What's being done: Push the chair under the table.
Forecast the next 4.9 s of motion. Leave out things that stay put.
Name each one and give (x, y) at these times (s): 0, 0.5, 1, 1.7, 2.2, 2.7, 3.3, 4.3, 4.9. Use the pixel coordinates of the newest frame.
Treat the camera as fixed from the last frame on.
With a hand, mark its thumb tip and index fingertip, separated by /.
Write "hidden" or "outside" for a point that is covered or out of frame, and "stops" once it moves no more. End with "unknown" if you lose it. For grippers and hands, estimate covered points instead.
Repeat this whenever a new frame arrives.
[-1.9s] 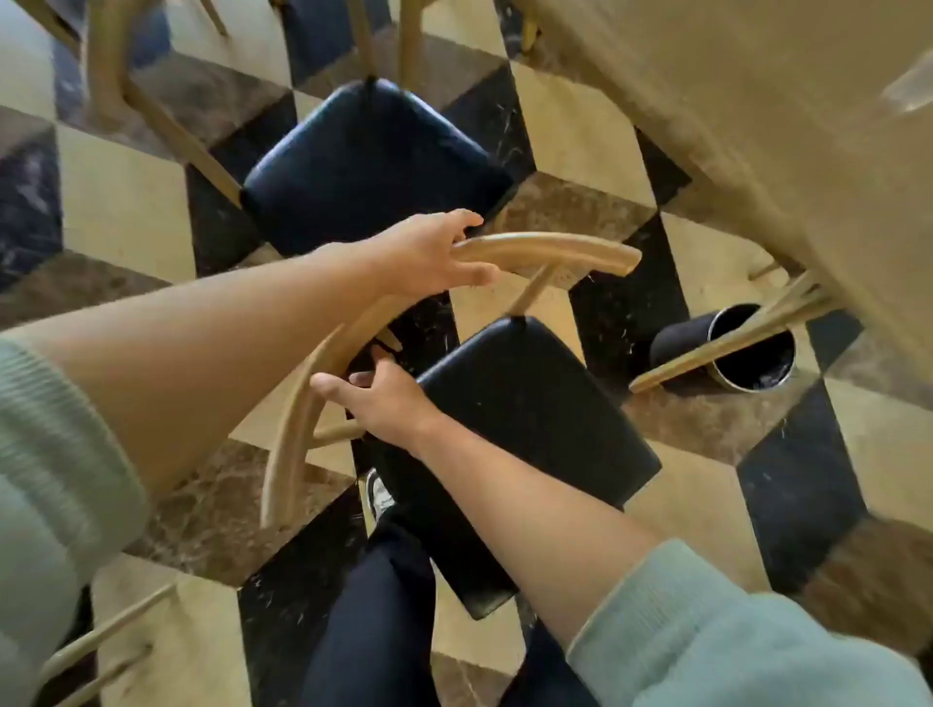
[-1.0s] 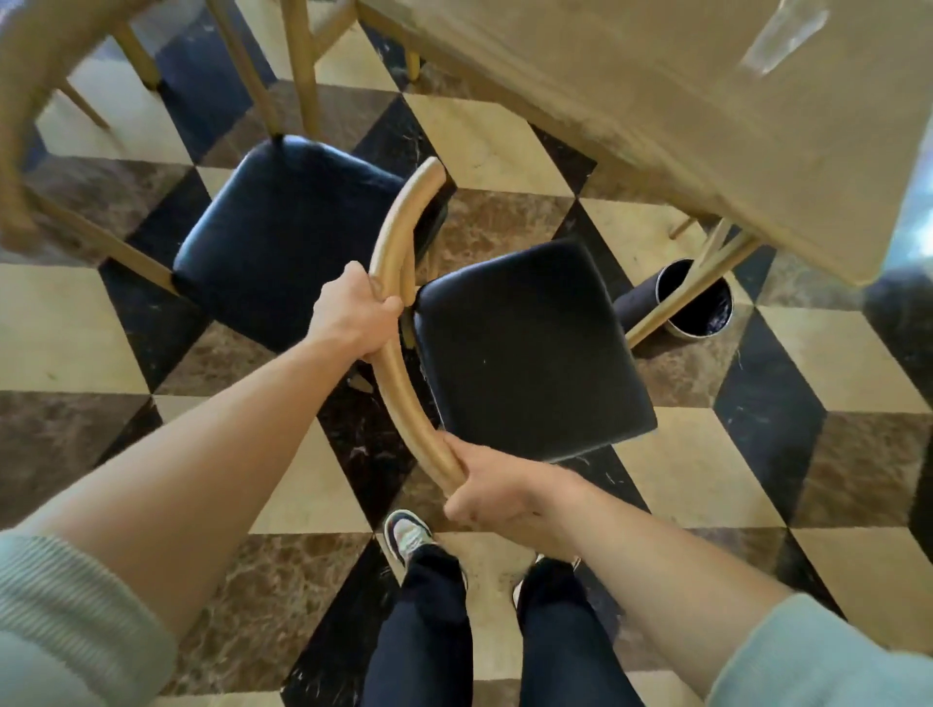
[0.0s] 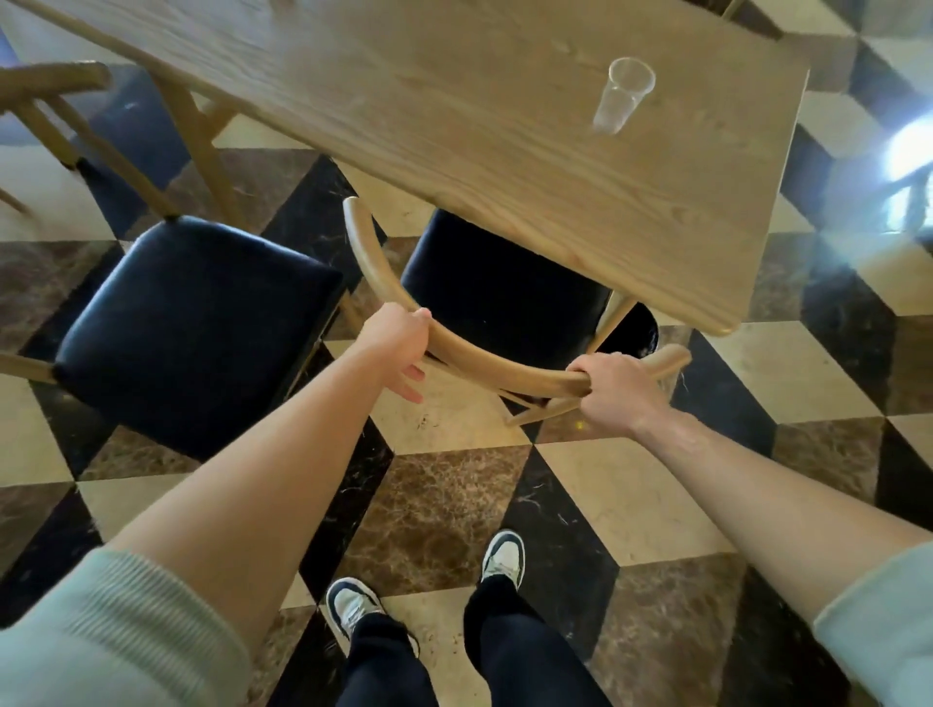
wooden chair with black seat: (168, 313) (168, 313) (129, 313) (101, 275) (101, 178) (133, 136) outside hidden hidden
left hand: (425, 316)/(412, 329) (76, 283)/(81, 314) outside outside outside (29, 108)/(42, 139) outside outside outside
right hand: (580, 400)/(568, 385) (262, 291)/(255, 292) outside outside outside (143, 211)/(137, 186) outside outside outside

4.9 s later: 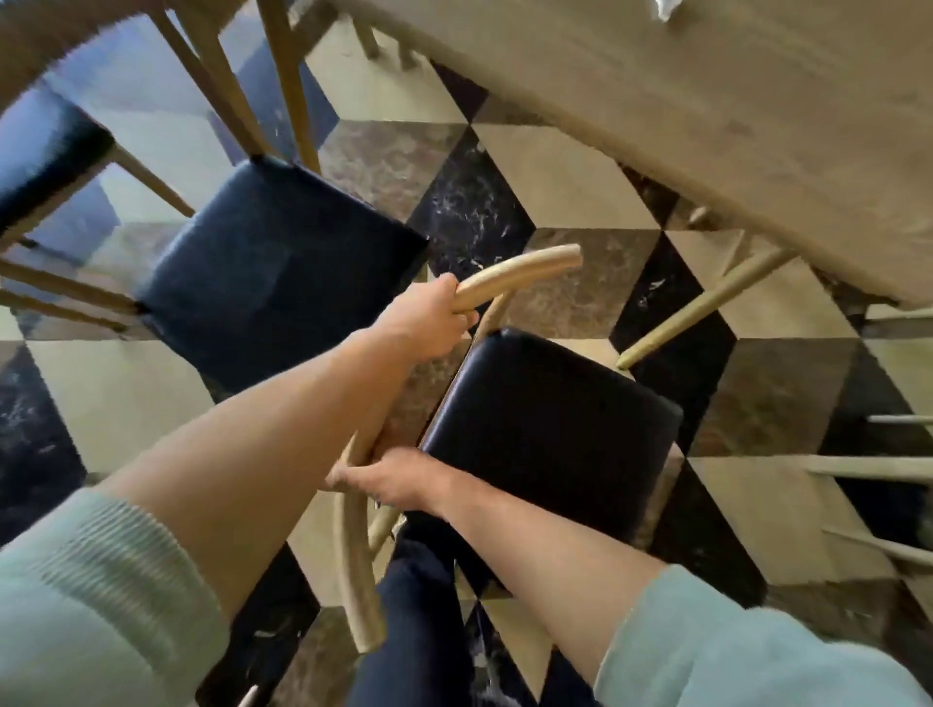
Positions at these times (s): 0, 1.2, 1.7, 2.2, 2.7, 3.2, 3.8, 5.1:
wooden chair with black seat: (510, 430) (520, 302) (534, 303) (582, 290) (627, 267) stops
wooden chair with black seat: (255, 262) (255, 262) (255, 262) (255, 262) (255, 262) (255, 262) (252, 260) (380, 162)
left hand: (472, 313)/(456, 309) (433, 279)/(426, 265) (494, 303)/(474, 286) (596, 290)/(526, 270) (289, 233)/(284, 233) (21, 89)/(23, 91) (49, 20)/(48, 26) (194, 28)/(198, 74)
right hand: (314, 480)/(345, 482) (534, 427)/(525, 407) (621, 414)/(613, 396) (702, 388)/(687, 362) (459, 220)/(455, 225) (207, 120)/(197, 125) outside (370, 160)/(346, 135)

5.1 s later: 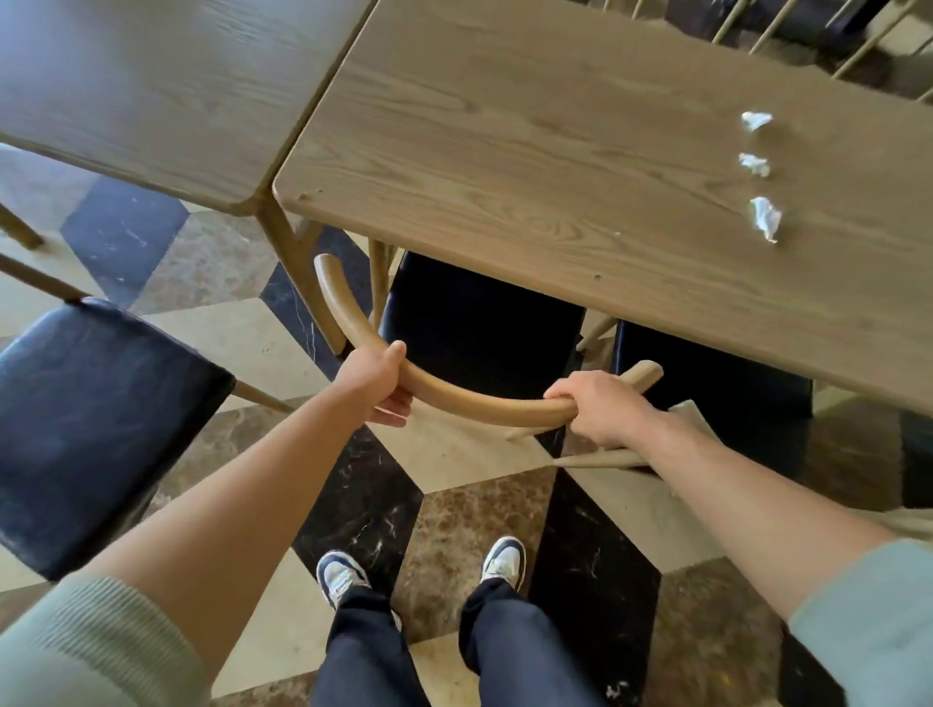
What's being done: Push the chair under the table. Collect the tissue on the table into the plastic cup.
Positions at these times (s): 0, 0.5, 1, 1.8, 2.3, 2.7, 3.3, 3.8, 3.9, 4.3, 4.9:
wooden chair with black seat: (474, 343) (477, 321) (477, 321) (477, 321) (477, 321) (477, 321) (477, 321) hidden hidden hidden hidden
wooden chair with black seat: (88, 423) (88, 423) (88, 423) (58, 401) outside (10, 269) (59, 236) outside stops
left hand: (401, 346)/(400, 376) (130, 401)/(146, 431) outside outside outside outside outside outside outside outside outside
right hand: (572, 426)/(540, 404) (253, 371)/(264, 364) outside outside outside outside (60, 275)/(41, 269) outside outside outside outside

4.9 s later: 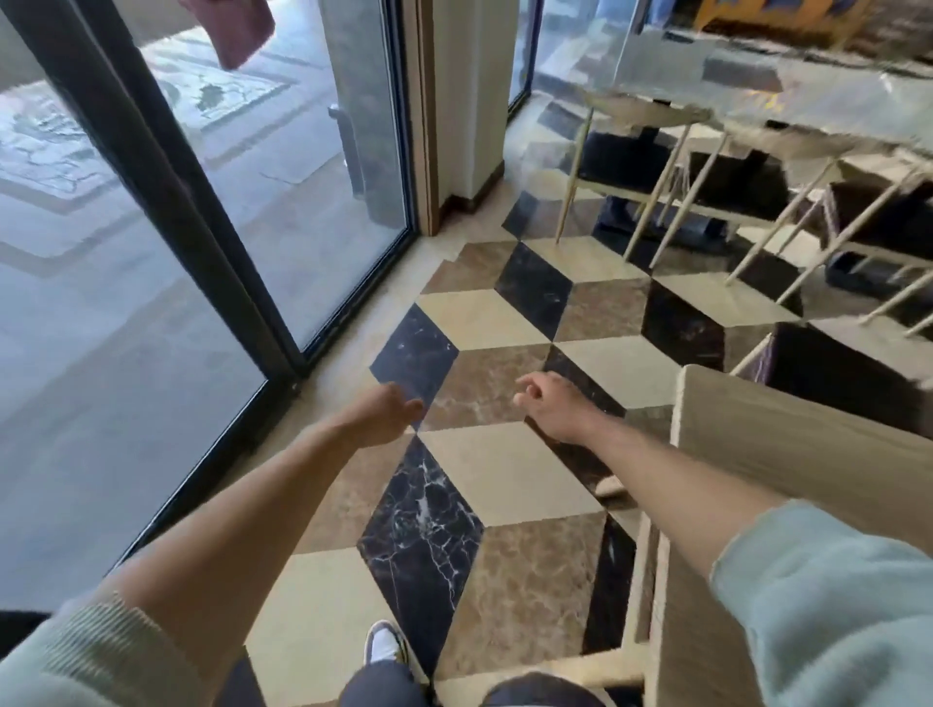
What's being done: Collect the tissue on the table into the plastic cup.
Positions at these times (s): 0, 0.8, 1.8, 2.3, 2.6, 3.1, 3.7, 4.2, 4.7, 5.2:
wooden chair with black seat: (845, 372) (845, 372) (845, 372) (886, 404) (868, 410) (876, 419) (829, 463) (784, 456) (787, 447) (787, 447)
left hand: (418, 402)/(411, 419) (658, 184)/(656, 183) outside outside outside outside outside outside outside outside
right hand: (516, 398)/(518, 388) (716, 226)/(724, 234) outside outside outside outside (902, 339)/(918, 360) (819, 340)/(831, 354) outside outside

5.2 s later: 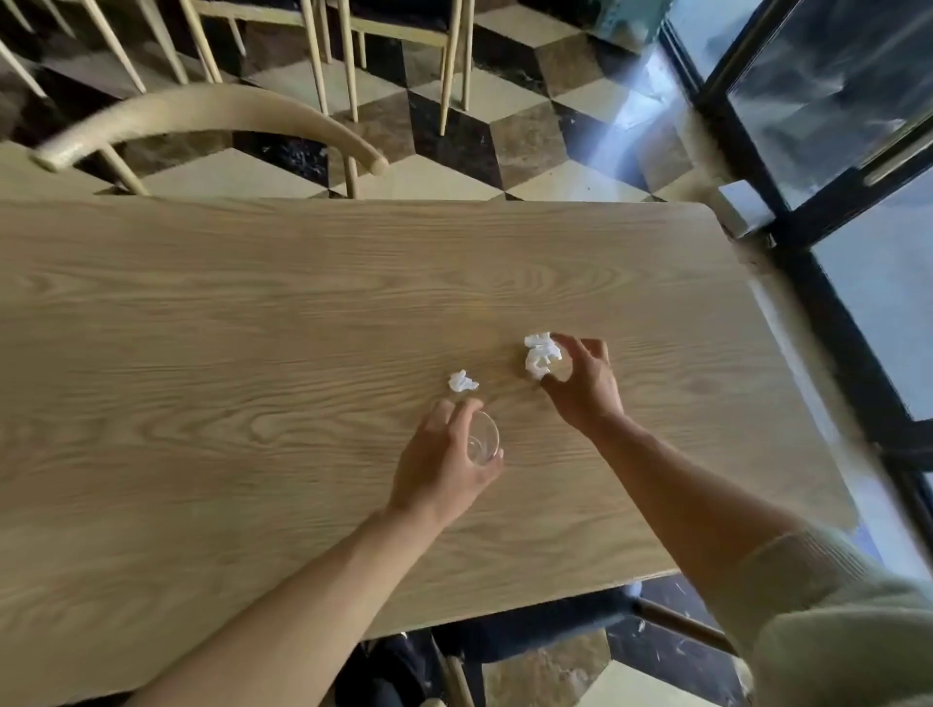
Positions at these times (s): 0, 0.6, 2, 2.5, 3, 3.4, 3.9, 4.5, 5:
clear plastic cup: (474, 437) (327, 426) outside outside outside outside outside outside hidden
larger crumpled white tissue: (542, 354) (449, 385) outside outside outside outside outside outside hidden
small crumpled white tissue: (462, 382) hidden outside outside outside outside outside outside hidden
left hand: (500, 451)/(479, 403) (352, 450)/(312, 406) outside outside outside outside outside outside unknown
right hand: (546, 378)/(551, 339) (429, 390)/(425, 378) outside outside outside outside outside outside unknown

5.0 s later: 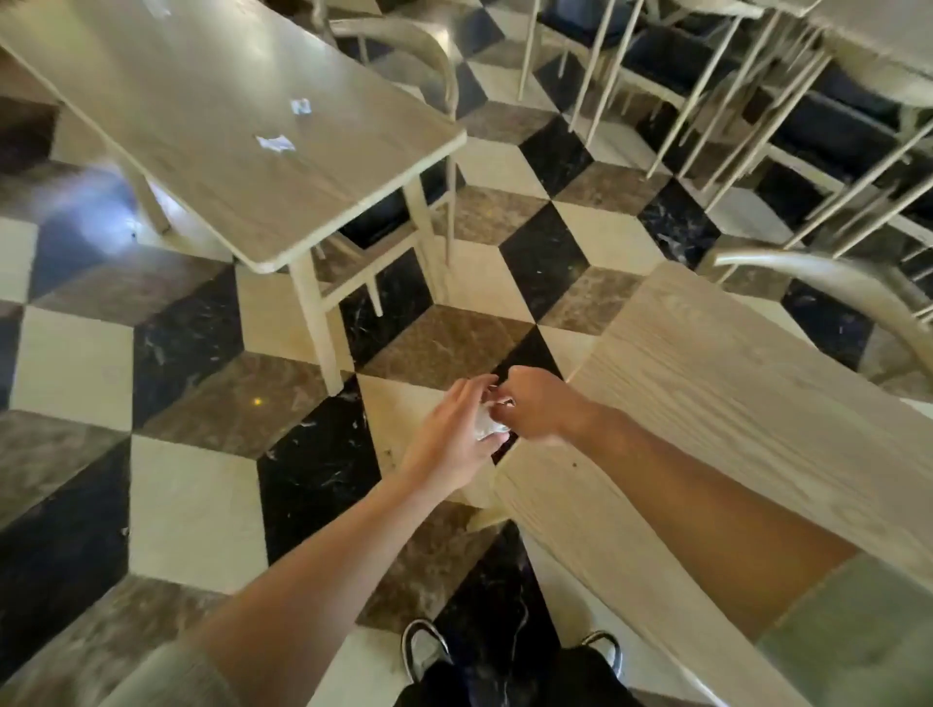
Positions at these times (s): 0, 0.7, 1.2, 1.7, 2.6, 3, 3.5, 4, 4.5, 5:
clear plastic cup: (490, 417) (174, 263) (96, 148) (170, 86) (112, 19) (35, 1) outside outside outside outside
clear plastic cup: (156, 7) (156, 7) (156, 7) (156, 7) (156, 7) (156, 7) (156, 7) (128, 10) outside outside
flat crumpled white tissue: (276, 143) (276, 143) (276, 143) (267, 150) (121, 0) (47, 15) outside outside outside hidden
twisted white tissue: (300, 106) (300, 106) (300, 106) (300, 106) (123, 2) (50, 17) (83, 2) outside outside hidden
left hand: (509, 431)/(496, 378) (190, 273)/(169, 239) (107, 155)/(95, 123) (173, 92)/(178, 71) (110, 27)/(122, 7) (37, 9)/outside outside outside outside outside
right hand: (487, 403)/(497, 410) (189, 232)/(162, 244) (117, 147)/(85, 146) (249, 148)/(257, 144) outside outside outside outside outside outside

